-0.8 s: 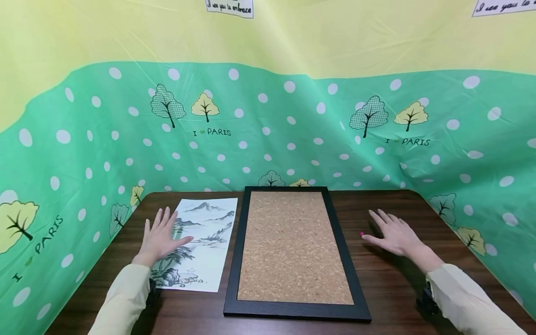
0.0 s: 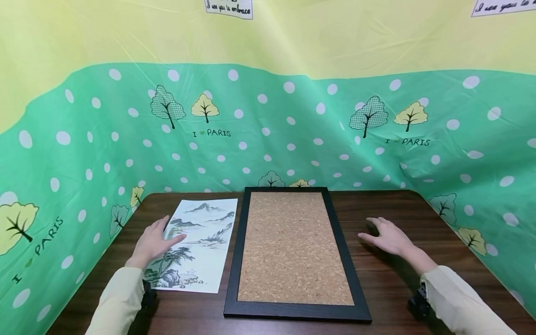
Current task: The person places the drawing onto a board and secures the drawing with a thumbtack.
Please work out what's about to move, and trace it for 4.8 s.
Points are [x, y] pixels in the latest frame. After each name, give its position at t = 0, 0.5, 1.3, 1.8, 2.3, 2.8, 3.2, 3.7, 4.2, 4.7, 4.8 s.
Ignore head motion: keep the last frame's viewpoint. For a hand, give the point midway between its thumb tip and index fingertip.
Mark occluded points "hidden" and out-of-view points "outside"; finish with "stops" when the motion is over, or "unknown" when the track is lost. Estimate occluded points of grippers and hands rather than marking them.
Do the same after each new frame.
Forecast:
ink landscape drawing on white paper: [196, 242] [196, 242] [196, 242] [195, 241] [192, 234] [194, 218] [230, 220] [281, 235] [293, 246] stops
red thumbtack: [363, 235] [363, 235] [363, 235] [363, 235] [363, 235] [363, 236] [360, 232] [353, 232] stops
left hand: [181, 227] [176, 235] [167, 250] [166, 241] [159, 232] [161, 220] [198, 220] [250, 233] [261, 243] [260, 242] [258, 240]
right hand: [373, 228] [374, 232] [373, 236] [371, 233] [373, 234] [372, 235] [369, 232] [361, 231] stops

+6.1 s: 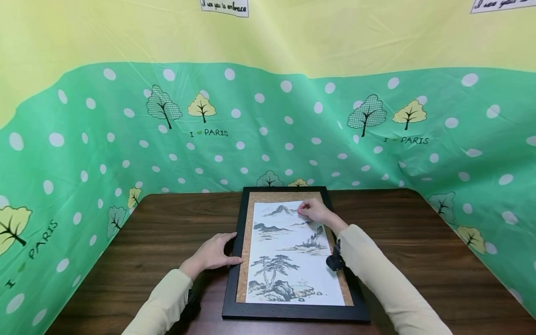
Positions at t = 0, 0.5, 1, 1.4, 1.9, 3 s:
red thumbtack: [301, 207] [282, 205] stops
right hand: [307, 213] [290, 207] [292, 207] [290, 206] [290, 206] [334, 216]

